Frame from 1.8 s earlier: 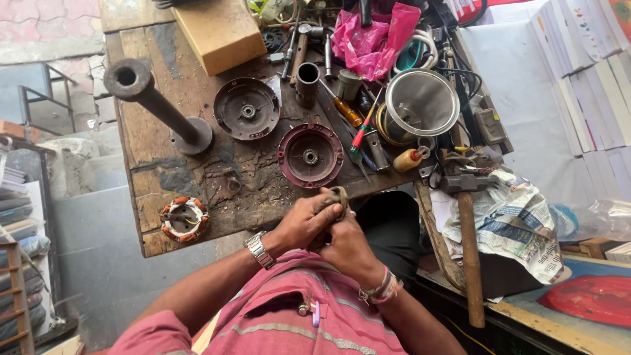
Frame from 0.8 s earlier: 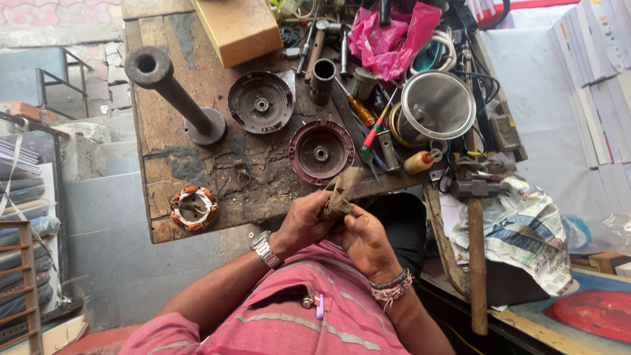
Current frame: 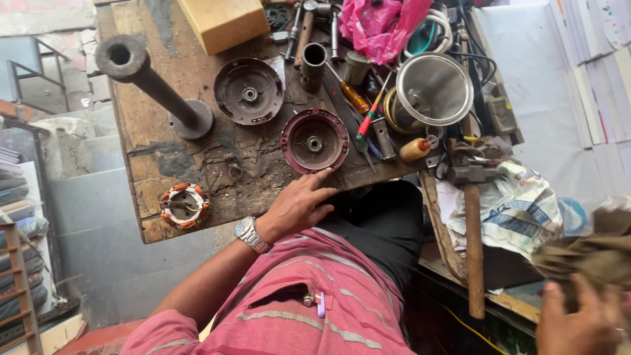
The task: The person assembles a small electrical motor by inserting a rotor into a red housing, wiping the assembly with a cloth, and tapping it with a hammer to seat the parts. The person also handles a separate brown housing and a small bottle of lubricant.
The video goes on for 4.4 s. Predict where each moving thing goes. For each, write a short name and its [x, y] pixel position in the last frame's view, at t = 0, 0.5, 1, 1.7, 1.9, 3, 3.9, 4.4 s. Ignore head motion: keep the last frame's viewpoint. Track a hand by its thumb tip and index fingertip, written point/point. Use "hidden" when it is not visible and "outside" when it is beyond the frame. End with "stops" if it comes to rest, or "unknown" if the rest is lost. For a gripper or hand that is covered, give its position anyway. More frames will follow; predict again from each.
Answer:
brown cloth rag: [590, 256] [520, 271] stops
copper-wound rotor with shaft: [184, 205] [184, 205] [199, 210] [334, 205] [345, 200] [371, 181] [344, 176] [331, 184]
red motor housing: [314, 143] [314, 143] [314, 143] [314, 143] [314, 143] [318, 136] [334, 166] [330, 174]
left hand: [329, 213]/[335, 193] [287, 184]/[275, 185] [194, 205]/[184, 199] [309, 186]/[312, 183] [297, 152]/[300, 149] [304, 160]/[302, 155] [311, 179]/[314, 177] [302, 183]/[298, 158]
right hand: [552, 283]/[577, 279] [356, 256]/[355, 244] [356, 256]/[356, 246] [377, 197]/[331, 168] [366, 198]/[350, 170] [348, 196]/[385, 155] [332, 198]/[360, 146] [344, 186]/[349, 161]

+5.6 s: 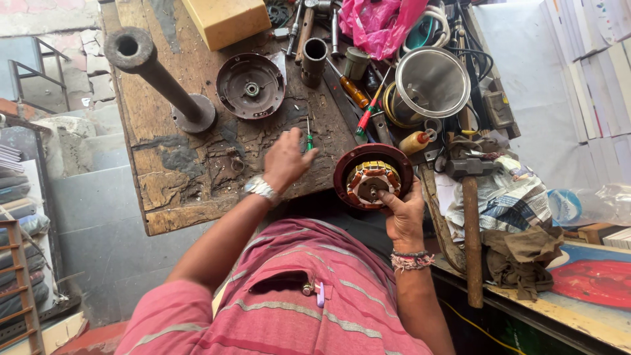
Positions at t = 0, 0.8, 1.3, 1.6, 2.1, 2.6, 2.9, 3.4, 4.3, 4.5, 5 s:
brown cloth rag: [521, 255] [521, 255] [521, 255] [521, 255] [521, 255] [521, 255] [521, 255] [521, 255] [570, 265] [501, 228] [320, 133]
copper-wound rotor with shaft: [373, 184] [343, 193] [317, 138] [320, 130] [327, 135] [322, 136] [322, 127] stops
red motor housing: [373, 175] [348, 172] [324, 142] [323, 135] [335, 136] [326, 137] [321, 112] [325, 121] stops
small green screwdriver: [309, 140] [250, 140] stops
left hand: [317, 149]/[300, 134] [312, 157]/[335, 179] [305, 149]/[302, 134] [310, 138]/[303, 125] [332, 162]/[310, 108] [329, 170]/[313, 109] [329, 161]/[310, 96] [324, 168]/[309, 104] [312, 168]/[296, 105] [314, 168]/[300, 105] [319, 165]/[310, 99]
right hand: [380, 192]/[399, 170] [354, 198]/[369, 172] [341, 184]/[356, 145] [339, 158]/[346, 131] [338, 153]/[345, 133] [326, 167]/[336, 119] [326, 157]/[337, 107] [354, 175]/[375, 138] [552, 273]/[607, 267] unknown

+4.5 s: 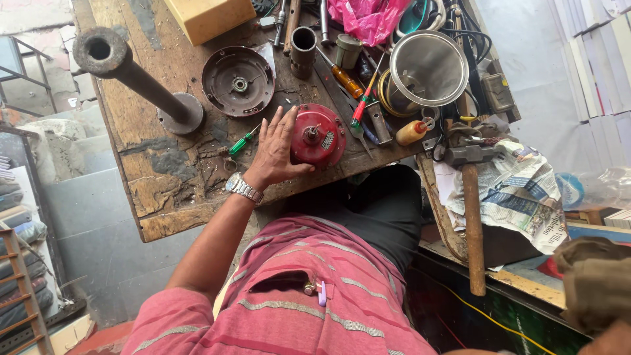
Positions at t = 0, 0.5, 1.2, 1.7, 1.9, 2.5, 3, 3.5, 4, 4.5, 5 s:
brown cloth rag: [505, 222] [316, 133] [319, 128] [316, 154] [353, 143] [310, 135] [303, 147] [348, 149] [317, 136] [311, 130] [324, 138]
left hand: [311, 171]/[293, 108] [316, 168]/[303, 101] [317, 163]/[307, 97] [324, 151]/[294, 103] [320, 173]/[289, 119] [323, 172]/[311, 108] [320, 141]/[307, 96] [318, 167]/[296, 97] [314, 169]/[305, 98] [324, 165]/[297, 105] [327, 152]/[294, 96]

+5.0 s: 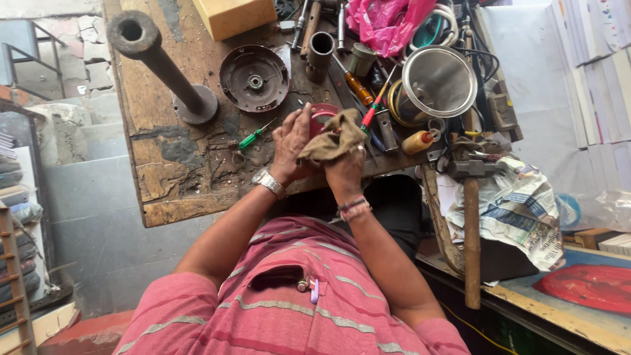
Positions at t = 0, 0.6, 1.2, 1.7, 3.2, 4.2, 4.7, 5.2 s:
brown cloth rag: [333, 138] [383, 141] [313, 153] [369, 104] [525, 253] stops
small ball-peen hammer: [313, 23] [313, 23] [313, 23] [313, 23] [313, 23] [313, 23] outside outside
left hand: [335, 153]/[308, 95] [328, 162]/[303, 96] [322, 145]/[303, 93] [326, 160]/[302, 91] [324, 160]/[299, 98] [320, 15]/[312, 12] outside/[322, 5] outside/[318, 14]
right hand: [317, 146]/[338, 123] [369, 136]/[384, 123] [322, 168]/[320, 153] [361, 128]/[370, 121] [487, 244]/[517, 223] [403, 224]/[411, 203] [400, 213]/[408, 194] [398, 196]/[399, 180]

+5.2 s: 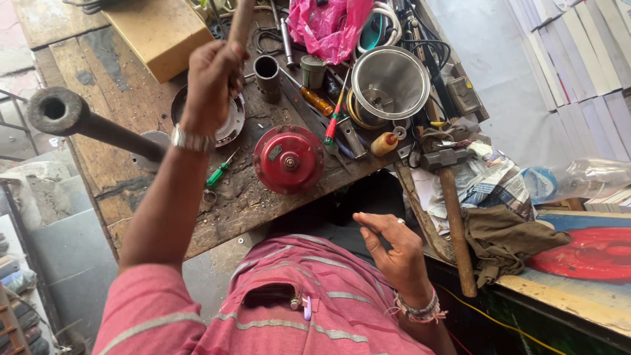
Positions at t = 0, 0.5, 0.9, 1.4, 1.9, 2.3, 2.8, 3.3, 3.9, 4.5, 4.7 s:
small ball-peen hammer: [240, 25] [355, 218] [352, 200] [313, 162] [308, 150] [315, 172] [327, 182] [322, 181] [315, 192] [315, 194] [308, 194]
left hand: [241, 49]/[245, 62] [321, 247]/[330, 240] [303, 204]/[263, 161] [297, 192]/[268, 130] [296, 193]/[269, 129] [298, 198]/[262, 139] [299, 193]/[268, 131] stops
right hand: [363, 230]/[360, 214] [338, 229]/[329, 203] [342, 218]/[350, 200] [317, 180]/[326, 157] [312, 174]/[318, 148] [316, 186]/[323, 166] [326, 202]/[336, 177] [321, 200]/[331, 176] [318, 207]/[326, 184] [314, 212]/[325, 186] [311, 209]/[321, 184]

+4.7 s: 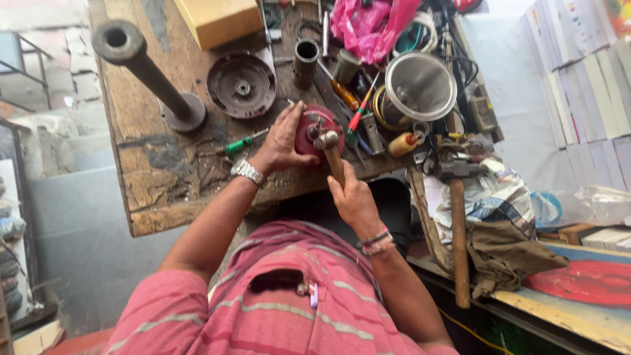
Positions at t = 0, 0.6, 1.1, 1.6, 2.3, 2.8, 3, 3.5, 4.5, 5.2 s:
small ball-peen hammer: [333, 158] [330, 159] [350, 155] [351, 144] [347, 144] [349, 152] [362, 151] [328, 157] [359, 140] [339, 142]
right hand: [329, 178]/[342, 158] [326, 179]/[339, 159] [342, 179]/[356, 158] [341, 163]/[353, 146] [340, 163]/[351, 149] [340, 175]/[353, 156] [347, 172]/[362, 152] [325, 178]/[336, 155] [350, 164]/[363, 148] [333, 160]/[344, 144]

